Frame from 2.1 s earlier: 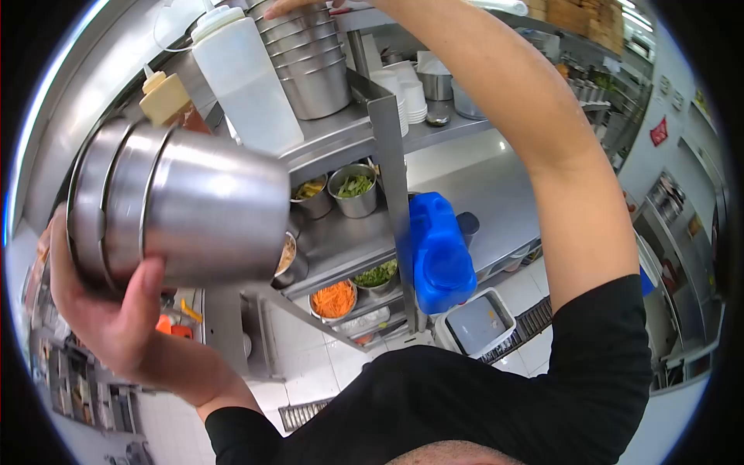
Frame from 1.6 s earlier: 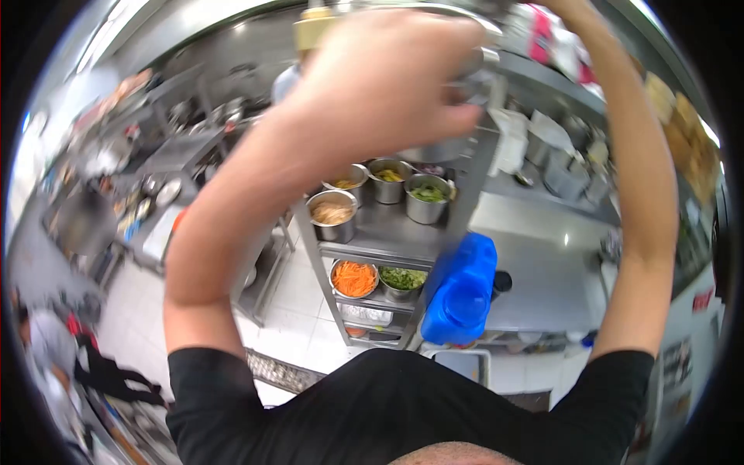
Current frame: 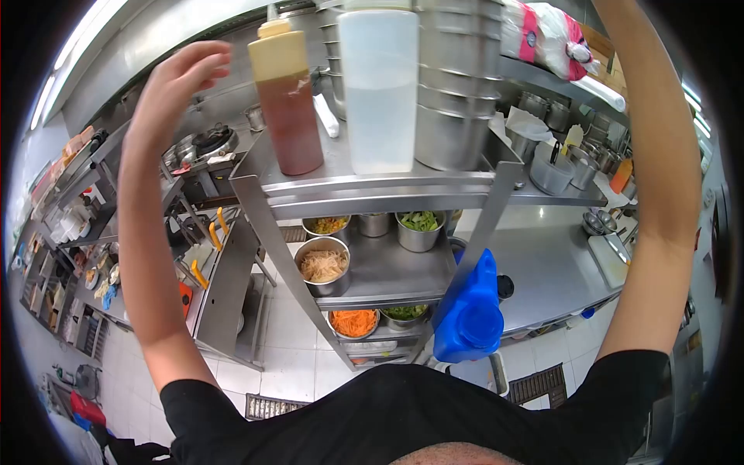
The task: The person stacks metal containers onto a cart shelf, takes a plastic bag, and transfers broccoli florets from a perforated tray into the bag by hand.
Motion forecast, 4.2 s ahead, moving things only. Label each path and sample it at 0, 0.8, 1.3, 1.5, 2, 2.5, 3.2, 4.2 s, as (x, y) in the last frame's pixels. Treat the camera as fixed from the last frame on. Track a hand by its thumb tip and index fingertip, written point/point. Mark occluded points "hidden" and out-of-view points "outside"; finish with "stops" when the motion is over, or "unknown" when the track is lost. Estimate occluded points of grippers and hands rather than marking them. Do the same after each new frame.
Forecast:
left hand: (217, 55)/(226, 51) (387, 66)/(381, 57) (249, 81)/(258, 78) (161, 253)/(174, 247) (289, 432)/(291, 437) outside (209, 429)/(215, 438) outside
right hand: outside outside outside (528, 8)/outside (395, 404)/(377, 340) (98, 435)/(106, 437) (73, 333)/(77, 338) (169, 419)/(169, 419)

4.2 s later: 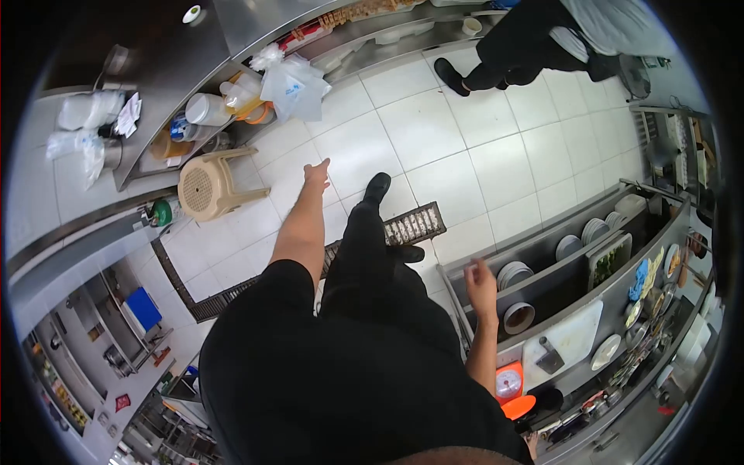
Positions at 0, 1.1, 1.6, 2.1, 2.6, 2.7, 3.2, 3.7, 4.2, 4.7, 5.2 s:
clear plastic bag: (295, 88) (288, 121) (299, 157) (507, 178) (565, 231) (573, 229) (588, 235) (607, 190) (589, 155) (575, 173) (597, 208)
white perforated tray: (609, 260) (609, 260) (609, 260) (609, 260) (609, 260) (609, 260) (609, 260) (609, 260) (609, 260) (611, 246) (609, 239)
left hand: (328, 159)/(312, 165) (271, 113)/(287, 116) (294, 120)/(316, 121) (489, 132)/(493, 167) (608, 223)/(605, 221) (623, 223)/(618, 222) (631, 211)/(624, 218) (646, 202)/(644, 198) (630, 176)/(621, 175) (623, 183)/(620, 182) (617, 218)/(610, 213)
right hand: (466, 270)/(472, 261) (307, 138)/(308, 128) (333, 182)/(333, 180) (585, 237)/(575, 223) (608, 308)/(605, 298) (613, 304)/(611, 295) (627, 280)/(622, 273) (632, 316)/(625, 310) (617, 246)/(601, 239) (601, 253)/(600, 250) (593, 251)/(591, 249)

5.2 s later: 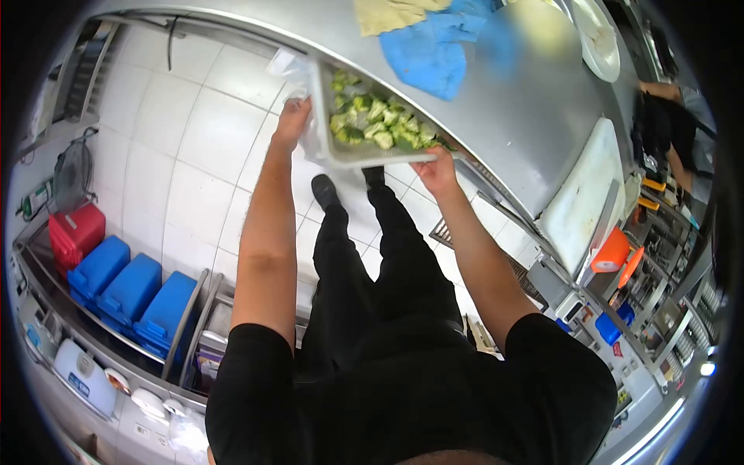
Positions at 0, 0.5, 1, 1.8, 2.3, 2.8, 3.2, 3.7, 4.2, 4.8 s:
clear plastic bag: (296, 84) (302, 272) (272, 367) (446, 250) (493, 227) (521, 188) (554, 169) (626, 262) (636, 300) (649, 267)
white perforated tray: (378, 116) (359, 179) (293, 244) (594, 236) (582, 202) (590, 205) (598, 215) stops
steel cleaver: (604, 217) (604, 217) (604, 217) (604, 217) (604, 235) (594, 329) (607, 300) (599, 272) (606, 284) (606, 284)
left hand: (308, 98)/(307, 105) (287, 198)/(288, 189) (222, 287)/(224, 272) (540, 146)/(531, 135) (566, 143)/(554, 133) (579, 144)/(570, 137) (589, 157)/(571, 135) (663, 260)/(653, 224) (648, 293)/(650, 292) (638, 245)/(638, 243)
right hand: (427, 147)/(422, 142) (410, 212)/(404, 207) (384, 284)/(369, 267) (585, 297)/(566, 283) (586, 268)/(596, 255) (579, 350)/(582, 341) (594, 320)/(596, 313) (598, 277)/(596, 275) (638, 332)/(635, 314) (660, 284)/(665, 271)

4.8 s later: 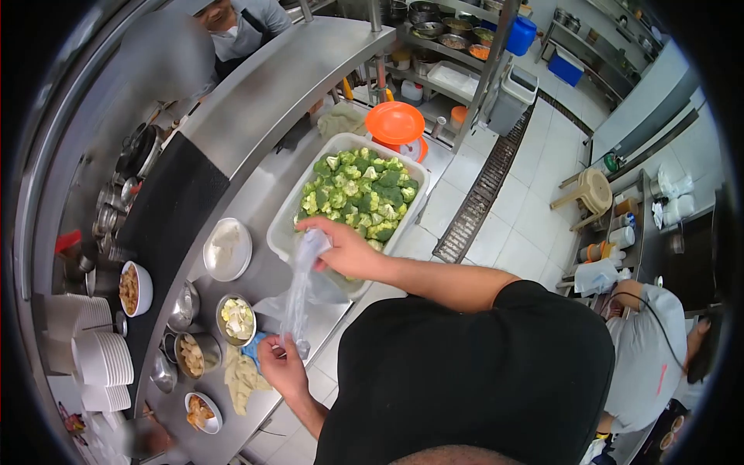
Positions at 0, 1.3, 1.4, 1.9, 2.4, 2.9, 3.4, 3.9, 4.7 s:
clear plastic bag: (302, 291) (297, 303) (300, 304) (304, 310) (285, 299) (290, 297) (288, 302) (287, 323) (273, 309)
handful of broccoli florets: hidden hidden hidden hidden hidden (345, 188) (343, 155) (268, 293) (292, 313)
left hand: (287, 336)/(284, 344) (326, 337)/(285, 322) (309, 342)/(283, 332) (295, 356)/(289, 345) (269, 334)/(266, 329) (259, 333)/(257, 333) (245, 329)/(250, 325) (244, 328)/(250, 321) (252, 338)/(240, 325)
right hand: (309, 256)/(302, 232) (302, 285)/(301, 274) (304, 281)/(303, 270) (349, 195)/(337, 160) (354, 202)/(330, 176) (353, 200)/(334, 180) (336, 167)/(335, 154) (259, 303)/(261, 296) (311, 211)/(313, 175)

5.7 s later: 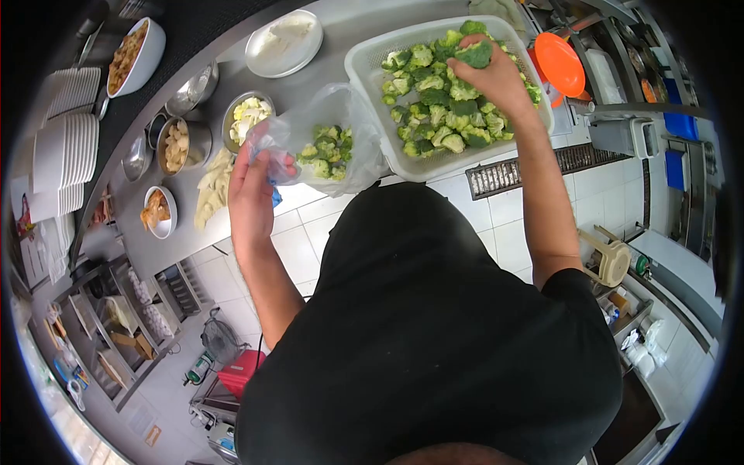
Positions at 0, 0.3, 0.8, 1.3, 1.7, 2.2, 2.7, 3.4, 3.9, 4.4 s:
clear plastic bag: (322, 142) (317, 157) (310, 146) (316, 138) (322, 133) (325, 135) (310, 139) (322, 141) (324, 140) (311, 136)
handful of broccoli florets: (471, 53) (340, 106) (306, 145) hidden hidden hidden hidden hidden hidden hidden
handful of broccoli florets: hidden hidden hidden hidden (417, 71) (418, 73) (400, 36) hidden hidden hidden
left hand: (264, 153)/(270, 126) (251, 143)/(263, 120) (238, 166)/(240, 128) (254, 152)/(257, 117) (261, 148)/(262, 114) (258, 143)/(264, 115) (244, 152)/(253, 124) (235, 148)/(233, 121) (249, 135)/(250, 106) (241, 146)/(242, 116)
right hand: (450, 64)/(463, 47) (339, 126)/(339, 102) (312, 160)/(302, 130) (417, 90)/(428, 47) (410, 97)/(422, 59) (419, 92)/(418, 56) (393, 71)/(404, 17) (414, 106)/(429, 73) (411, 140)/(403, 90) (413, 124)/(400, 96)

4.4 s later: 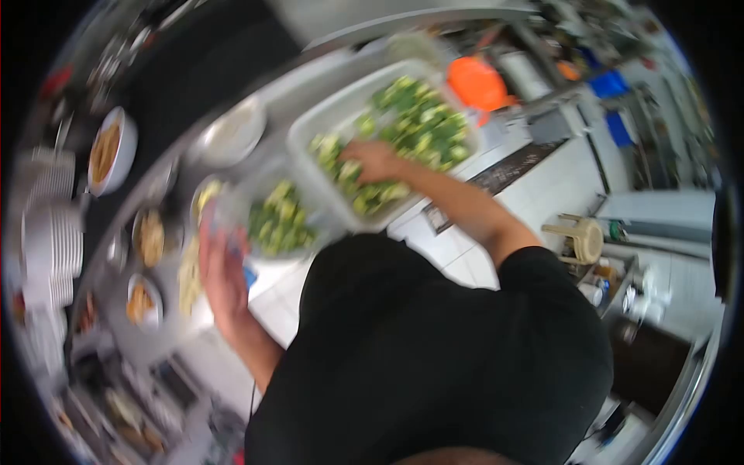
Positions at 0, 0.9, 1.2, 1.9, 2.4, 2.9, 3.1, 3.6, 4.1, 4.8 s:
clear plastic bag: (274, 214) (258, 225) (259, 225) (266, 219) (266, 219) (271, 219) (269, 223) (270, 215) (272, 213) (266, 213)
handful of broccoli florets: (352, 166) (257, 234) hidden hidden hidden hidden hidden hidden hidden hidden
handful of broccoli florets: hidden hidden hidden (336, 168) (348, 157) (263, 228) hidden hidden hidden hidden
handful of broccoli florets: hidden hidden hidden hidden hidden hidden hidden (385, 99) (378, 113) (316, 138)
left hand: (219, 232)/(213, 205) (205, 246)/(207, 218) (202, 252)/(201, 226) (209, 242)/(209, 216) (208, 247)/(209, 220) (217, 235)/(217, 208) (212, 240)/(212, 212) (216, 237)/(217, 208) (220, 234)/(219, 206) (220, 231)/(218, 205)
right hand: (358, 182)/(342, 160) (263, 236)/(250, 214) (320, 160)/(310, 140) (353, 198)/(331, 172) (350, 171)/(341, 148) (273, 244)/(253, 214) (271, 217)/(259, 188) (388, 114)/(396, 78) (395, 126)/(380, 101) (323, 160)/(305, 132)

